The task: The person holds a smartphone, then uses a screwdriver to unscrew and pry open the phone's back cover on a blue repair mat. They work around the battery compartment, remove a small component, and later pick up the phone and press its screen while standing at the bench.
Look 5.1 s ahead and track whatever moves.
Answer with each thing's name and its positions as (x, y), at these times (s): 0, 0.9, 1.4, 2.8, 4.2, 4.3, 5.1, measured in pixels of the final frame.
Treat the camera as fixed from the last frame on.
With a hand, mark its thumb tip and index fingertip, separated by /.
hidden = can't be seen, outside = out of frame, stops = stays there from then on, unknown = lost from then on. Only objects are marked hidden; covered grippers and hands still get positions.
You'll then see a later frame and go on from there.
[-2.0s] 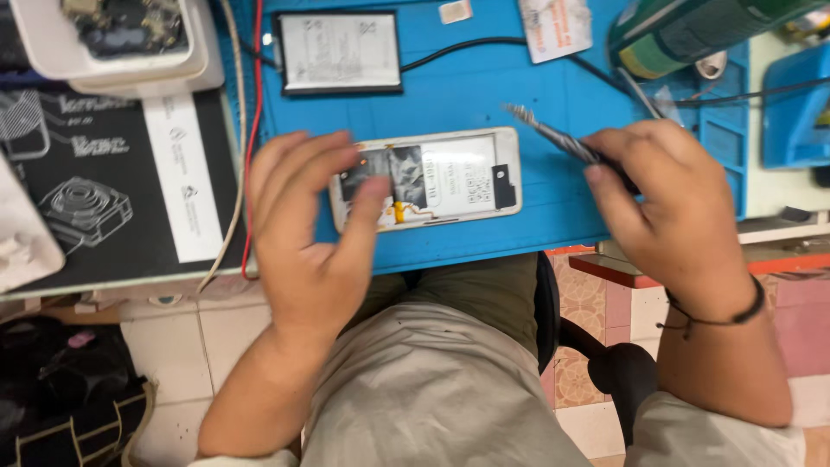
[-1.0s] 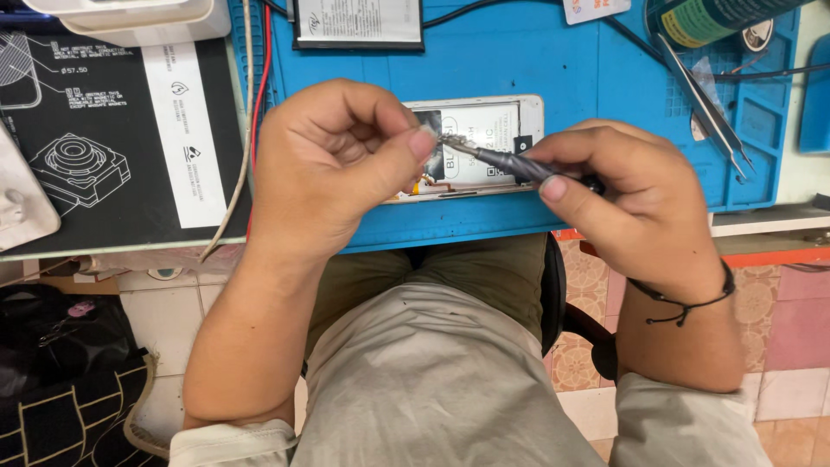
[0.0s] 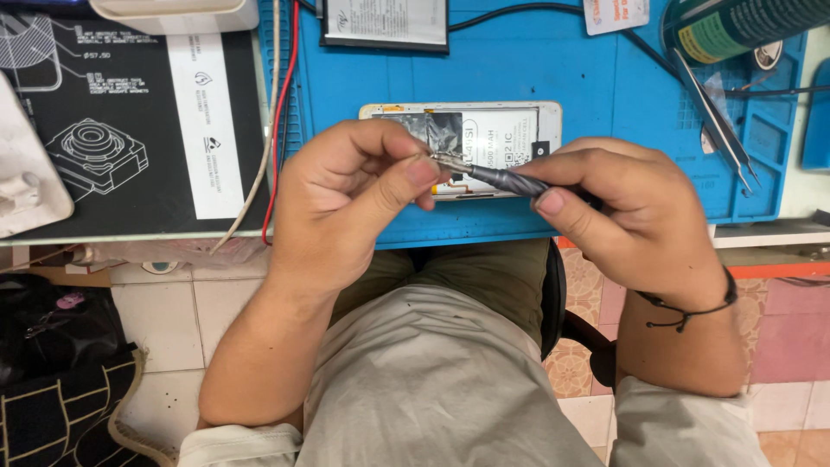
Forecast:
gray metal precision screwdriver: (519, 183) (538, 183) (555, 155) (442, 144) (434, 155) (460, 123) (548, 187)
left hand: (418, 167)/(415, 158) (426, 187)/(424, 168) (431, 154)/(405, 94) (421, 154)/(394, 86) (408, 150)/(372, 95) (396, 115)/(371, 72) (440, 222)/(432, 182)
right hand: (544, 199)/(532, 173) (574, 193)/(553, 166) (596, 161)/(585, 136) (479, 171)/(486, 124) (503, 157)/(483, 122) (482, 143)/(494, 108) (554, 209)/(590, 167)

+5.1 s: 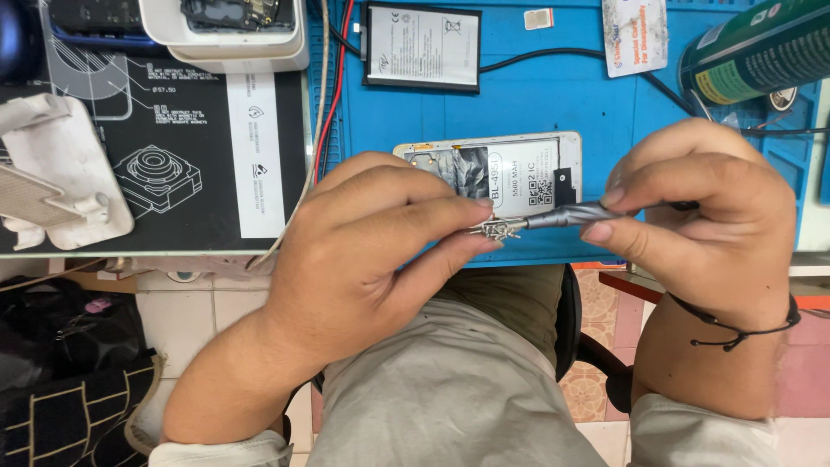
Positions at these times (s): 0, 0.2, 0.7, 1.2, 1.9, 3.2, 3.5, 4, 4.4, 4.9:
gray metal precision screwdriver: (580, 214) (582, 227) (589, 229) (582, 229) (617, 193) (562, 196) (558, 202) (550, 202) (545, 184) (540, 174)
left hand: (483, 249)/(478, 214) (488, 265)/(481, 240) (482, 263)/(486, 232) (478, 258)/(476, 231) (403, 188)/(409, 167) (435, 239)/(414, 179) (441, 243)/(410, 171) (436, 233)/(397, 171) (425, 206)/(393, 148) (414, 197)/(379, 132)
right hand: (585, 235)/(622, 198) (590, 245)/(625, 208) (594, 249)/(634, 202) (586, 249)/(621, 206) (633, 207)/(654, 180) (575, 202)/(579, 174) (575, 209)/(582, 182) (566, 208)/(578, 180) (565, 189)/(579, 166) (564, 176)/(582, 152)

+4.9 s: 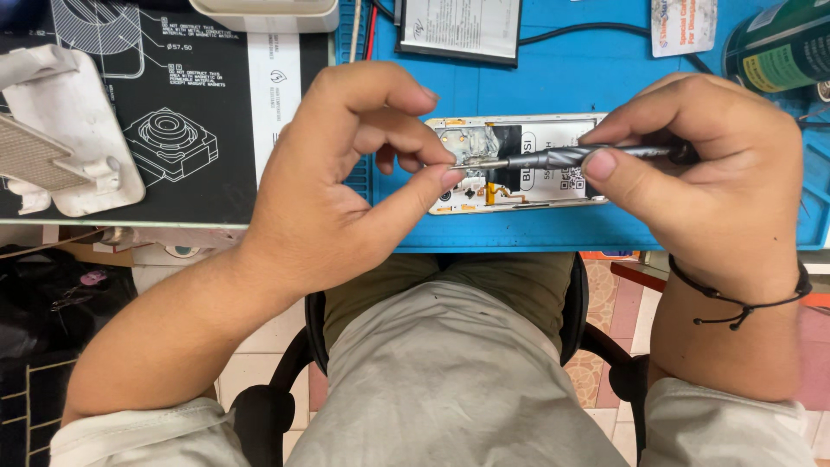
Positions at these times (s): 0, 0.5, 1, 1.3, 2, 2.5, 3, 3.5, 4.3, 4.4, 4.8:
gray metal precision screwdriver: (568, 157) (572, 157) (503, 126) (477, 121) (456, 129) hidden hidden hidden (559, 156) (560, 158) (553, 167)
left hand: (440, 176)/(411, 103) (436, 182)/(409, 117) (443, 227)/(378, 42) (449, 229)/(383, 48) (450, 226)/(383, 47) (447, 224)/(388, 52) (438, 222)/(383, 53) (444, 229)/(401, 69) (458, 180)/(446, 164) (455, 182)/(449, 164) (459, 178)/(460, 159)
right hand: (594, 160)/(615, 136) (589, 161)/(607, 137) (531, 135)/(528, 112) (506, 125)/(506, 102) (491, 143)/(488, 114) (463, 120)/(499, 81) (492, 98)/(494, 72) (479, 106)/(467, 81) (579, 148)/(588, 146) (584, 153)/(592, 150) (570, 164)/(576, 160)

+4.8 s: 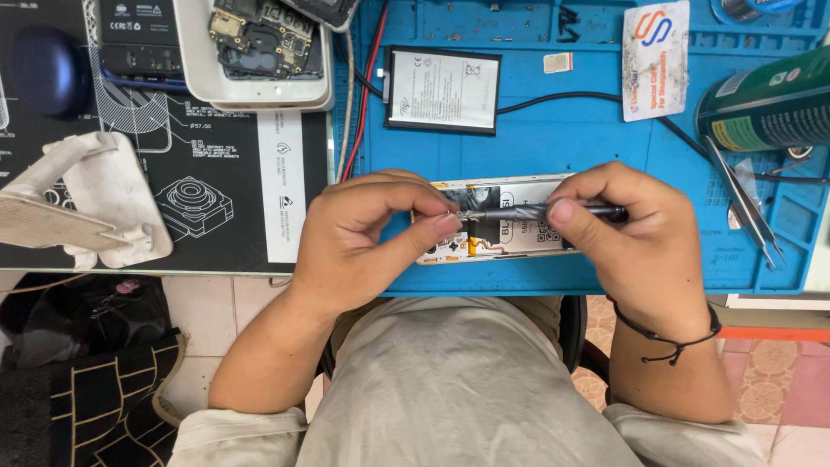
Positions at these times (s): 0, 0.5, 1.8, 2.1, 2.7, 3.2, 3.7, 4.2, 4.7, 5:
gray metal precision screwdriver: (538, 211) (544, 214) (546, 233) (550, 233) (555, 244) (535, 255) (511, 256) (504, 255) (498, 254) (483, 252)
left hand: (446, 230)/(446, 214) (444, 234)/(441, 217) (453, 256)/(451, 238) (451, 257)/(449, 241) (457, 272)/(456, 239) (444, 269)/(415, 150) (449, 263)/(426, 155) (448, 258)/(431, 157) (451, 256)/(434, 160) (449, 253)/(433, 163)
right hand: (554, 210)/(560, 206) (566, 209)/(571, 205) (568, 226)/(573, 224) (567, 228)/(574, 226) (568, 236)/(582, 236) (554, 264)/(564, 247) (542, 279)/(535, 256) (552, 306)/(491, 252) (540, 303)/(552, 267) (553, 293)/(524, 254)

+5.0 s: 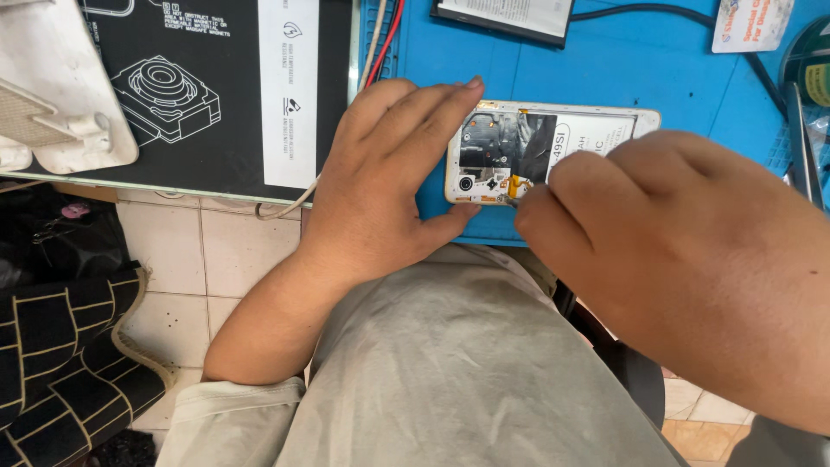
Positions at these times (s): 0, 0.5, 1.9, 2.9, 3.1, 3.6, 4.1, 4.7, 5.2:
gray metal precision screwdriver: (519, 202) (634, 164) (609, 195) (595, 112) (583, 101) (526, 109) (534, 104) hidden hidden
left hand: (470, 202)/(477, 87) (476, 222)/(489, 135) (491, 202)/(486, 183) (483, 217)/(461, 33) (485, 214)/(469, 29) (486, 216)/(469, 38) (485, 212)/(471, 44) (483, 210)/(461, 43) (474, 209)/(454, 42)
right hand: (594, 254)/(569, 207) (649, 186)/(671, 144) (624, 204)/(659, 186) (612, 123)/(636, 98) (604, 117)/(627, 92) (562, 126)/(594, 94) (563, 122)/(610, 84) (642, 106)/(645, 70) (588, 134)/(565, 99)

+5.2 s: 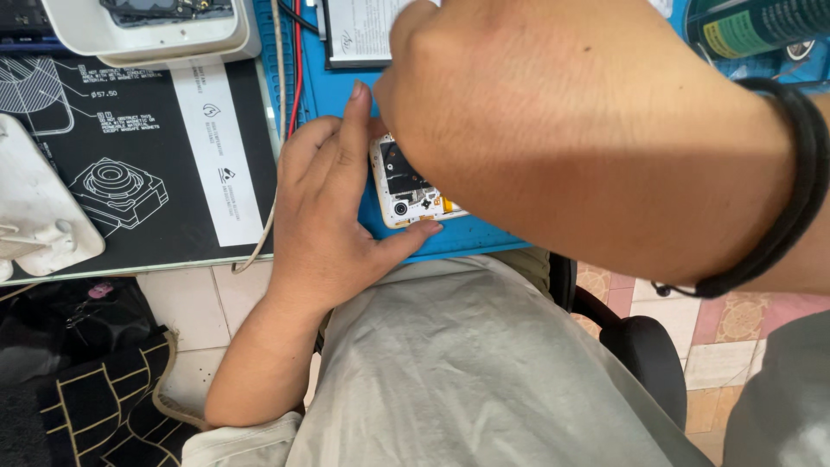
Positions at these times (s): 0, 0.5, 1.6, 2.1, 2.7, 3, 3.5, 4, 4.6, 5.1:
gray metal precision screwdriver: hidden (554, 134) (566, 166) (551, 151) (538, 161) (532, 162) (523, 166) hidden hidden hidden
left hand: (429, 225)/(356, 85) (431, 191)/(415, 141) (455, 190)/(436, 180) (434, 166)/(432, 150) (420, 183)/(407, 173) (416, 194)/(403, 182) (369, 300)/(330, 100) (200, 209)/(318, 74) (212, 195)/(334, 72) (241, 177)/(336, 81)
right hand: (499, 140)/(467, 114) (544, 156)/(555, 102) (566, 176)/(592, 146) (557, 162)/(581, 137) (550, 165)/(567, 143) (544, 169)/(559, 153) (528, 182)/(543, 144) (468, 220)/(486, 218) (467, 213)/(433, 201) (457, 208)/(410, 196)

